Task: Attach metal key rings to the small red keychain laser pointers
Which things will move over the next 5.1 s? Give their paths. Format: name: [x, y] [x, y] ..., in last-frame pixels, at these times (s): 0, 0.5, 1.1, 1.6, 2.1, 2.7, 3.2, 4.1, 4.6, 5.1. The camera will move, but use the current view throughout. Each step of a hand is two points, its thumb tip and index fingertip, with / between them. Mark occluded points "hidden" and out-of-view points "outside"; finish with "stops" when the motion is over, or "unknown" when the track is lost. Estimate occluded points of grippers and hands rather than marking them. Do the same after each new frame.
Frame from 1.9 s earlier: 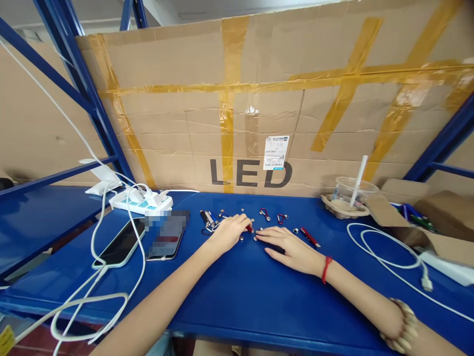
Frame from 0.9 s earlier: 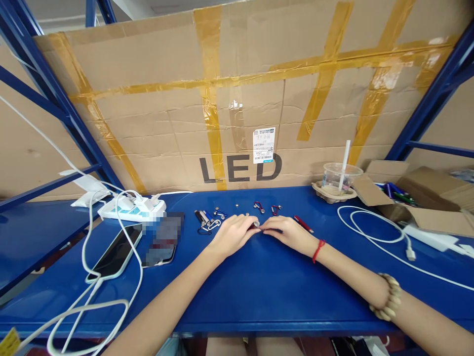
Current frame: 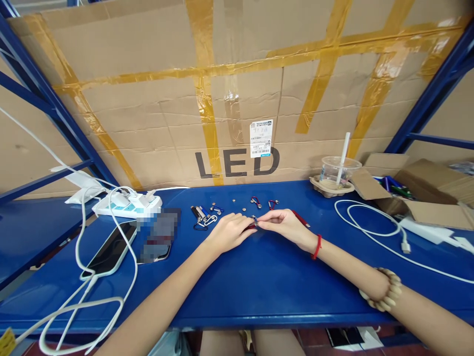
red laser pointer body: [251, 225] [252, 223] [231, 217] [236, 218] [249, 224] [250, 225] [245, 219] [238, 219] [243, 214] [255, 221]
left hand: [257, 230]/[252, 227] [255, 224]/[253, 222] [243, 234]/[233, 222] [239, 225]/[238, 223] [250, 224]/[252, 227] [250, 226]/[251, 228] [250, 224]/[249, 223] [262, 219]/[244, 218] [257, 212]/[250, 220] [257, 222]/[259, 233]
right hand: [259, 226]/[256, 221] [263, 211]/[257, 214] [270, 204]/[265, 202] [269, 205]/[262, 205] [269, 213]/[264, 211] [305, 194]/[309, 190] [300, 197]/[300, 193] [260, 225]/[258, 222] [264, 222]/[259, 217] [265, 223]/[255, 217]

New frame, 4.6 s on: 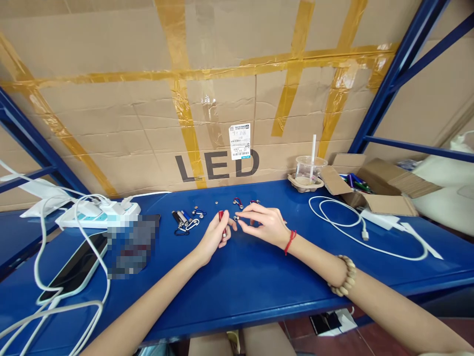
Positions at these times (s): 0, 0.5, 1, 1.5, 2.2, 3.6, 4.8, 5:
red laser pointer body: [221, 217] [233, 222] [228, 223] [213, 218] [214, 227] stops
left hand: [233, 213]/[228, 222] [235, 223]/[237, 233] [233, 224]/[238, 224] [220, 211]/[217, 212] [216, 209]/[218, 218] [219, 212]/[221, 218] [222, 222]/[227, 223] [222, 223]/[228, 224]
right hand: [240, 222]/[236, 218] [241, 223]/[232, 218] [241, 227]/[236, 224] [242, 221]/[235, 212] [238, 234]/[230, 222] [240, 230]/[232, 227] [238, 235]/[236, 230] [238, 236]/[239, 232]

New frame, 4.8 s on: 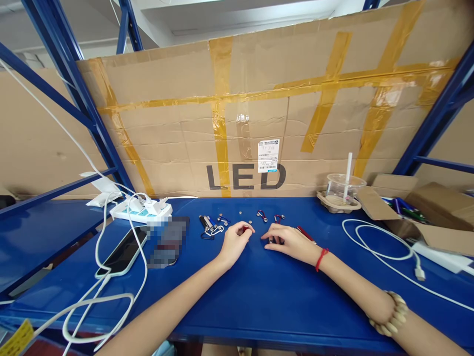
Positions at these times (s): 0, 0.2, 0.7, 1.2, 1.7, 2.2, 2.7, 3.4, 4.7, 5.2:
red laser pointer body: [241, 231] [243, 231] [243, 231] [243, 231] [247, 231] [248, 229] [247, 229] hidden hidden [239, 222]
left hand: [249, 231]/[254, 233] [249, 232]/[255, 233] [251, 230]/[257, 230] [254, 229]/[256, 226] [257, 226]/[261, 232] [256, 224]/[256, 240] [248, 218]/[250, 233] unknown
right hand: [265, 246]/[262, 241] [264, 247]/[265, 244] [265, 245]/[263, 241] [266, 241]/[260, 242] [267, 233]/[260, 234] [264, 241]/[266, 248] [263, 245]/[268, 250] [265, 242]/[262, 246] [266, 241]/[263, 244] [269, 235]/[267, 235]

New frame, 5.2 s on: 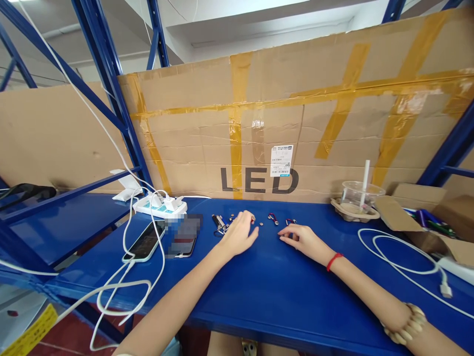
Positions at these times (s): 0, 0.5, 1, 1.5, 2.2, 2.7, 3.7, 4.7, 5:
red laser pointer body: [252, 222] [259, 229] [257, 228] [253, 224] [253, 226] [258, 230] [265, 243] [263, 228] [264, 232]
small metal end cap: hidden hidden hidden hidden hidden hidden [267, 240] [266, 226] [267, 230]
left hand: [256, 226]/[255, 223] [263, 236]/[262, 234] [263, 233]/[259, 231] [257, 230]/[255, 229] [257, 231]/[255, 230] [262, 237]/[260, 236] [268, 249]/[265, 248] [264, 229]/[267, 231] [266, 233]/[268, 236]
right hand: [281, 237]/[279, 237] [278, 237]/[277, 238] [268, 230]/[271, 234] [267, 234]/[265, 236] [268, 230]/[265, 230] [267, 228]/[265, 230] [267, 242]/[270, 242] [269, 230]/[266, 226] [270, 232]/[268, 231]

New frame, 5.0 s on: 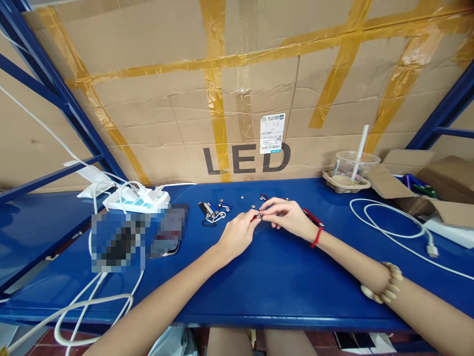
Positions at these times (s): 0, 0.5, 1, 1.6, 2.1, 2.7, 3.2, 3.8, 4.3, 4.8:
small metal end cap: [260, 216] [262, 218] [263, 222] [262, 219] [261, 218] [261, 218] [264, 214] [257, 208] [262, 221] [264, 225]
left hand: [259, 218]/[261, 220] [261, 222]/[261, 222] [259, 225]/[258, 228] [259, 222]/[257, 225] [259, 221]/[260, 221] [260, 221]/[263, 217] [259, 218]/[264, 213] [253, 212]/[258, 211] [259, 222]/[266, 225] [260, 227]/[262, 230]
right hand: [263, 217]/[260, 217] [264, 220]/[263, 222] [263, 225]/[267, 226] [261, 222]/[266, 223] [261, 220]/[265, 222] [260, 217]/[263, 221] [262, 213]/[262, 218] [264, 214]/[260, 209] [264, 223]/[267, 224] [264, 228]/[270, 229]

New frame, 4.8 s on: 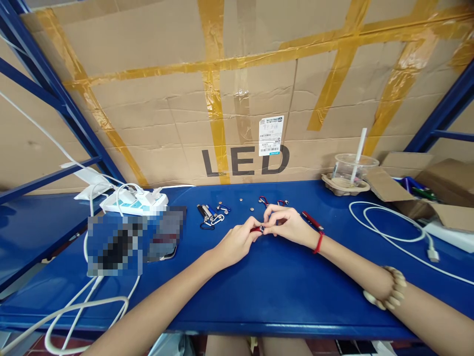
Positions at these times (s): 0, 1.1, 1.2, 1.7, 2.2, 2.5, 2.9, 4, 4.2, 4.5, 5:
red laser pointer body: [256, 229] [256, 224] [256, 222] [252, 216] [249, 218] [248, 217] [247, 219] [251, 216] [251, 217] [247, 214] [245, 213]
small metal end cap: [262, 228] [260, 223] [260, 222] [300, 256] stops
silver button battery: hidden hidden hidden hidden [279, 241] [271, 234] [263, 227] [256, 213] [256, 215] [253, 211] hidden
left hand: [259, 231]/[261, 234] [259, 225]/[256, 229] [259, 224]/[258, 225] [255, 218]/[258, 215] [255, 217]/[253, 212] [254, 217]/[252, 213] [256, 220]/[252, 215] [256, 220]/[256, 210] [257, 220]/[257, 210] [251, 216]/[252, 207] [249, 213]/[251, 206]
right hand: [262, 232]/[268, 233] [260, 225]/[268, 227] [261, 223]/[268, 225] [267, 207]/[265, 214] [264, 210]/[266, 219] [270, 247]/[265, 237] [265, 229]/[261, 227] [266, 217]/[260, 214] [264, 219]/[258, 217] [267, 213]/[260, 212] [268, 210]/[274, 219]

